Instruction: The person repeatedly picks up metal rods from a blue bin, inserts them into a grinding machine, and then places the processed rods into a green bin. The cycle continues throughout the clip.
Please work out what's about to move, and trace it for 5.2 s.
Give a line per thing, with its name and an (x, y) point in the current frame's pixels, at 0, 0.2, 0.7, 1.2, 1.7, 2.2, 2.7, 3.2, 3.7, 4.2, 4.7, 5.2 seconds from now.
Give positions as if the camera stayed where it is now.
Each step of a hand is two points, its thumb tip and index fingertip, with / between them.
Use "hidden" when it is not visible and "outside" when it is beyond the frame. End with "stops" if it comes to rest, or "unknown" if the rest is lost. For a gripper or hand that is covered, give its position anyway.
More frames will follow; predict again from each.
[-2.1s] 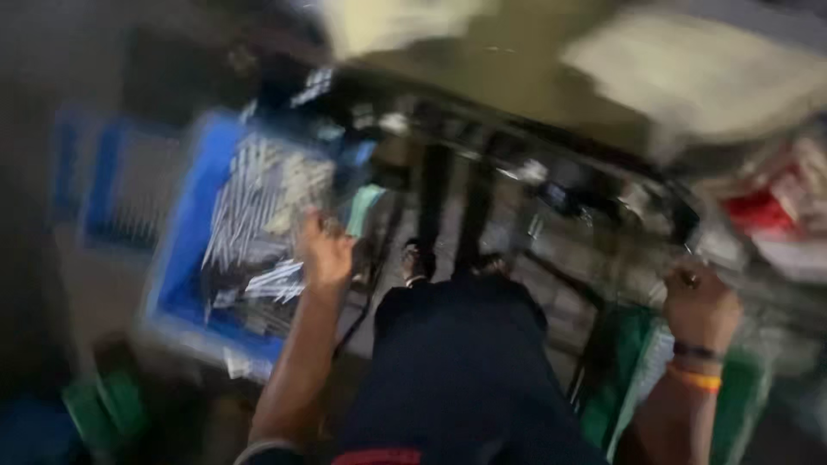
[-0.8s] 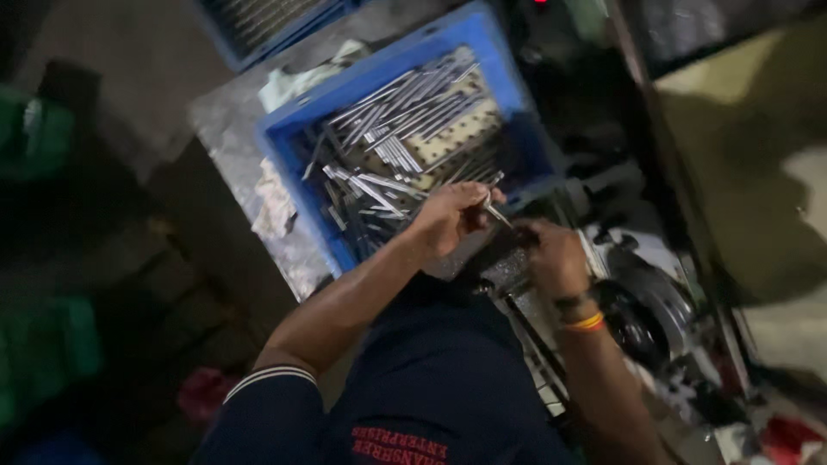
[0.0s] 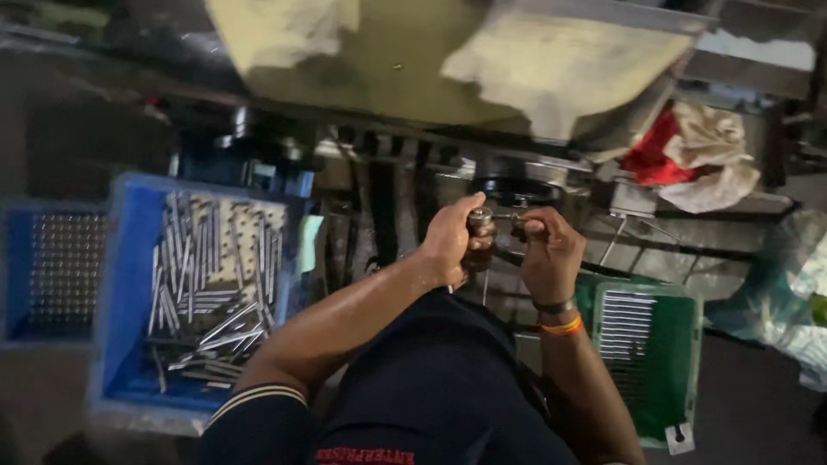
flat metal snap gauge: (680, 438) (680, 438) hidden hidden hidden hidden hidden hidden hidden hidden (707, 438) (685, 421)
steel rod: (465, 256) (549, 262) (588, 205) outside outside outside outside outside outside outside hidden hidden
steel rod: hidden hidden hidden hidden hidden hidden hidden hidden hidden hidden (757, 344) (673, 420)
metal driving dog clamp: (479, 220) (546, 220) (582, 78) outside outside outside outside outside outside hidden hidden hidden
metal driving dog clamp: hidden hidden hidden hidden hidden hidden hidden hidden hidden hidden (734, 325) (706, 374)
small metal key wrench: (508, 217) (572, 220) (640, 251) (773, 181) hidden hidden hidden hidden hidden hidden hidden hidden
left hand: (482, 192)/(473, 230) (549, 195)/(535, 228) (665, 281)/(613, 273) outside outside outside outside outside outside outside (764, 354)/(736, 349) (734, 386)/(685, 387)
right hand: (534, 214)/(525, 219) (593, 218)/(578, 226) (653, 245)/(655, 263) (761, 173)/(741, 188) outside/(826, 22) outside outside outside (787, 107)/outside (593, 237)/(608, 218) (699, 424)/(703, 416) (675, 423)/(683, 419)

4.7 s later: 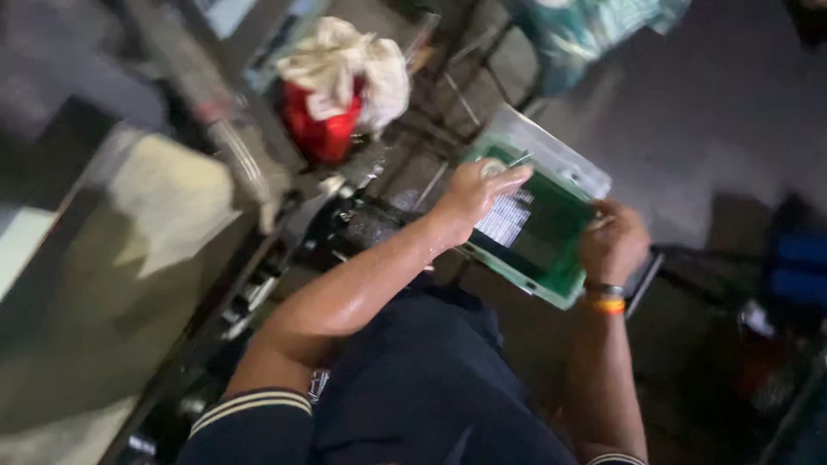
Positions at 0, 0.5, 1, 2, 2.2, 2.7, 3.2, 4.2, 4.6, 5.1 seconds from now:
flat metal snap gauge: (600, 222) (569, 238) (581, 224) (611, 224) stops
steel rod: (517, 161) (558, 257) (542, 245) (537, 229) (517, 224) (476, 213) (448, 198) hidden hidden hidden
metal driving dog clamp: (491, 169) (537, 199) (535, 199) (530, 199) (512, 191) (475, 173) (420, 199) outside outside outside
left hand: (525, 167)/(516, 177) (557, 186)/(540, 222) (540, 174)/(525, 211) (551, 187)/(527, 200) (561, 172)/(533, 186) (457, 142)/(471, 169) (390, 176)/(419, 194) outside outside outside
right hand: (588, 215)/(585, 205) (570, 243)/(570, 235) (563, 233)/(562, 228) (559, 198)/(544, 215) (558, 176)/(550, 196) (497, 190)/(492, 185) (459, 201)/(442, 195) (412, 181)/(405, 178) outside outside

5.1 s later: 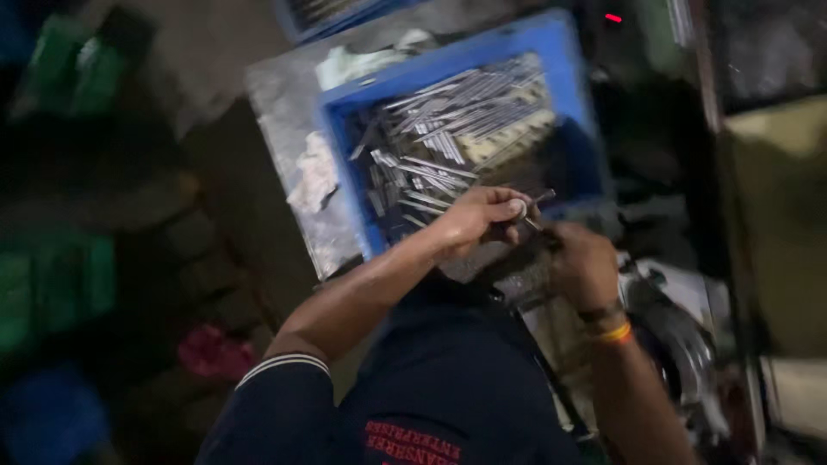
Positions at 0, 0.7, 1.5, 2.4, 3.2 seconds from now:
steel rod: (532, 225) (639, 414) outside hidden hidden
metal driving dog clamp: (522, 207) (679, 413) outside hidden hidden
small metal key wrench: hidden (711, 462) outside outside outside
left hand: (520, 199)/(532, 206) (703, 406)/(677, 417) outside outside outside
right hand: (555, 251)/(543, 234) outside outside outside outside

